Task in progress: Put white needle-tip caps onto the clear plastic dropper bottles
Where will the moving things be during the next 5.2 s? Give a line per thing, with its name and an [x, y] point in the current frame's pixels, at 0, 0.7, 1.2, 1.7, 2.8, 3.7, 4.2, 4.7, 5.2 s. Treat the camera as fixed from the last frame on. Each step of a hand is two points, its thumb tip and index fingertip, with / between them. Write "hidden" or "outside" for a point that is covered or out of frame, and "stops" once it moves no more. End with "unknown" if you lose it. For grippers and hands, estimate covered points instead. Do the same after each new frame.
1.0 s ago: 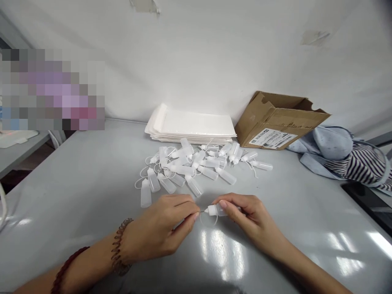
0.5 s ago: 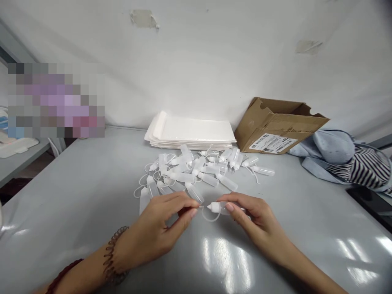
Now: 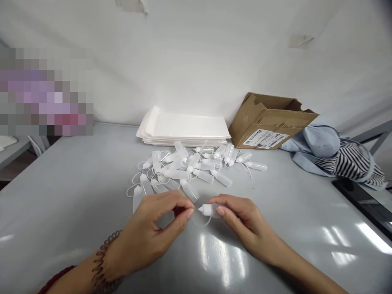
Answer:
clear dropper bottle with white needle-tip cap: [213, 211] [210, 217] [210, 213] [212, 210] [173, 164] [174, 168] stops
clear dropper bottle with white needle-tip cap: [222, 178] [222, 178] [222, 178] [222, 178] [223, 177] [228, 192] [219, 206] [221, 203] [218, 204]
left hand: [191, 210]/[195, 216] [191, 219]/[198, 227] [188, 207]/[192, 214] [190, 208]/[196, 209] [163, 167]/[162, 171] [181, 191]/[185, 189] [185, 195]/[188, 186] [184, 192]/[186, 187] [186, 199]/[191, 206]
right hand: [218, 208]/[206, 210] [216, 216]/[206, 222] [215, 206]/[202, 209] [215, 208]/[206, 206] [229, 181]/[226, 178] [231, 192]/[224, 188] [224, 206]/[214, 200] [226, 202]/[217, 197] [221, 201]/[214, 204]

